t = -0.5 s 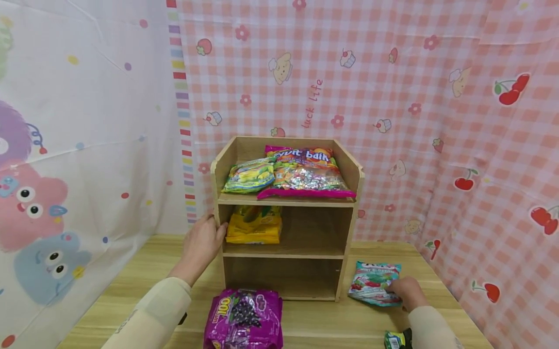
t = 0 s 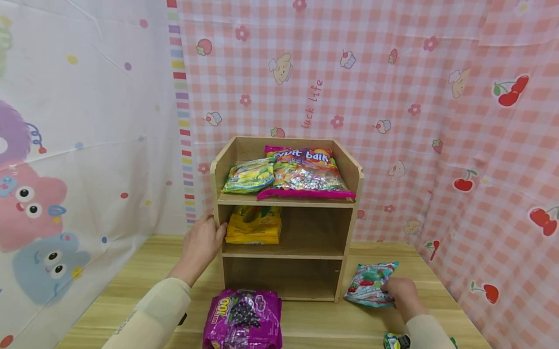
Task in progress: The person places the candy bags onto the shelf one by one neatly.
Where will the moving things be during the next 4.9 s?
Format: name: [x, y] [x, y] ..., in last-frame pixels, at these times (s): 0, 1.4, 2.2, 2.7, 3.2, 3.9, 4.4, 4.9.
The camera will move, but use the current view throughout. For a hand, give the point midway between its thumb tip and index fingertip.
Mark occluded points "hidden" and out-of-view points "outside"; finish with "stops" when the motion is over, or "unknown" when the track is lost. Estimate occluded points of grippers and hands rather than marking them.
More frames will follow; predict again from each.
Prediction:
teal Fox's mint candy bag: [371, 284] [405, 230] [350, 231] [322, 235] [310, 240] [307, 245] [308, 242] [311, 237]
right hand: [378, 282] [397, 244] [355, 247] [331, 248] [322, 248] [324, 243] [302, 254] [302, 256]

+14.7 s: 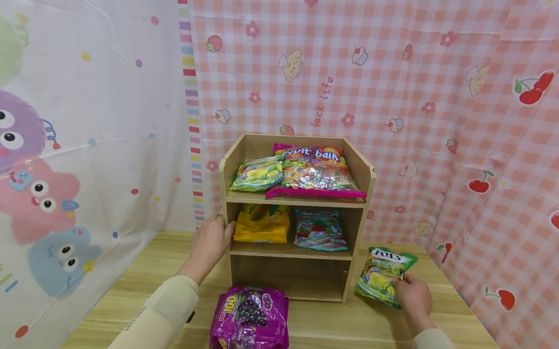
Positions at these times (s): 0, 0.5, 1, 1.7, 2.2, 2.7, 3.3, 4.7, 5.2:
green Fox's candy bag: [384, 276] [397, 250] [414, 238] [394, 236] [347, 253] [319, 276] [316, 305] [317, 284] [317, 282]
right hand: [390, 272] [398, 258] [410, 248] [395, 244] [356, 257] [333, 275] [330, 295] [317, 291] [310, 301]

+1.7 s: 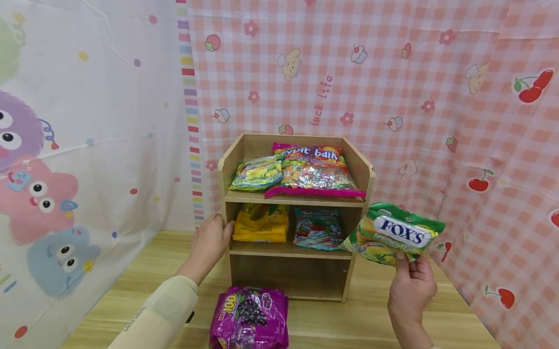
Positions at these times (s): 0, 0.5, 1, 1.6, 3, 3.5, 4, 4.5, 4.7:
green Fox's candy bag: [393, 236] [346, 252] [318, 275] [315, 304] [316, 283] stops
right hand: [395, 243] [356, 256] [333, 274] [330, 295] [316, 291] [310, 301] stops

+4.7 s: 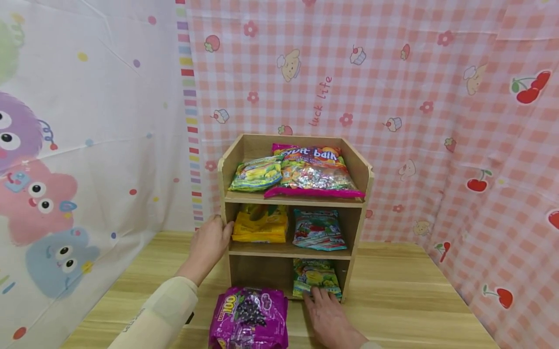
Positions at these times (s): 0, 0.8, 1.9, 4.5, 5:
purple grape candy bag: [249, 317] [249, 317] [249, 317] [199, 325] [223, 323]
left hand: [229, 226] [229, 226] [229, 226] [187, 325] [211, 318]
right hand: [308, 297] [309, 289] [349, 219] [351, 228] [352, 228]

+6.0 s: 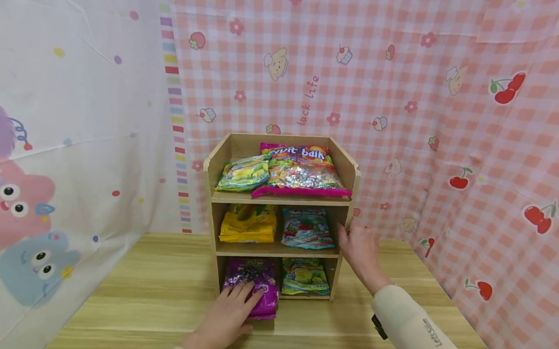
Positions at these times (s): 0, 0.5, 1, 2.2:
left hand: [257, 300] [257, 286] [256, 283] unknown

